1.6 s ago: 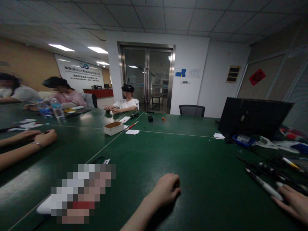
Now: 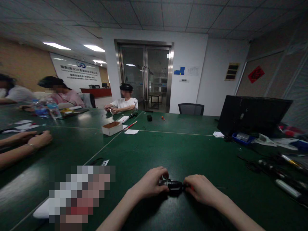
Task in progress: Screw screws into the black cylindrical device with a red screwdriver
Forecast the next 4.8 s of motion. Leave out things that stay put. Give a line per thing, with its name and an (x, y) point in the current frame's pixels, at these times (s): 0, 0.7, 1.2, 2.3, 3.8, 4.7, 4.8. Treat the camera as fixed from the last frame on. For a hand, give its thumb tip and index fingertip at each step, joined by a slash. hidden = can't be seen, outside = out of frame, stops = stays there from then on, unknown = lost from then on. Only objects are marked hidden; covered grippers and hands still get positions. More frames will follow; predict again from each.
red screwdriver: hidden (174, 156) (171, 161) (170, 163) (174, 167) stops
left hand: (166, 191)/(167, 182) (169, 189)/(173, 185) (169, 189)/(172, 187) (170, 188)/(173, 185) (166, 194)/(173, 191) (167, 194)/(174, 186) (166, 194)/(173, 188)
right hand: (189, 189)/(186, 191) (169, 158)/(174, 151) (167, 163)/(168, 157) (165, 166)/(165, 160) (172, 169)/(173, 166) (166, 166)/(174, 164) (168, 169)/(172, 166)

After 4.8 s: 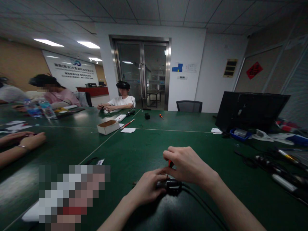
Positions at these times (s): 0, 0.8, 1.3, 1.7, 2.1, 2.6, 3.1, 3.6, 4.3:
right hand: (164, 167)/(168, 164) (170, 167)/(165, 163) (170, 166)/(166, 162) (164, 166)/(170, 162) (169, 164)/(167, 159) (172, 166)/(168, 162) (166, 166)/(169, 162) stops

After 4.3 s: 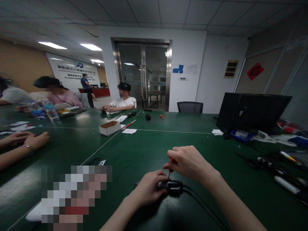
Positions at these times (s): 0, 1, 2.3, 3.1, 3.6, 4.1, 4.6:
right hand: (165, 167)/(172, 163) (167, 167)/(169, 161) (168, 167)/(166, 163) (167, 165)/(167, 162) (170, 165)/(166, 160) (169, 166)/(163, 159) (169, 166)/(164, 160)

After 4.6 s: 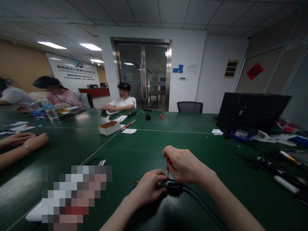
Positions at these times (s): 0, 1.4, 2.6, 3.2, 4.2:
right hand: (169, 166)/(163, 159) (163, 163)/(168, 156) (168, 162)/(168, 155) (167, 162)/(167, 154) (164, 158)/(166, 153)

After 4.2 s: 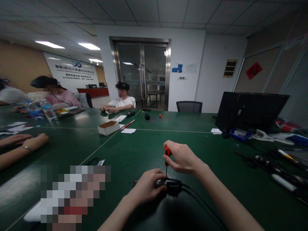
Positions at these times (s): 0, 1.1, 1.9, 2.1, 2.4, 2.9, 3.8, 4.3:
right hand: (163, 158)/(165, 153) (168, 156)/(166, 147) (163, 156)/(165, 147) (162, 154)/(163, 144) (166, 149)/(160, 142) (163, 150)/(166, 147) (163, 153)/(163, 146) (165, 150)/(163, 148)

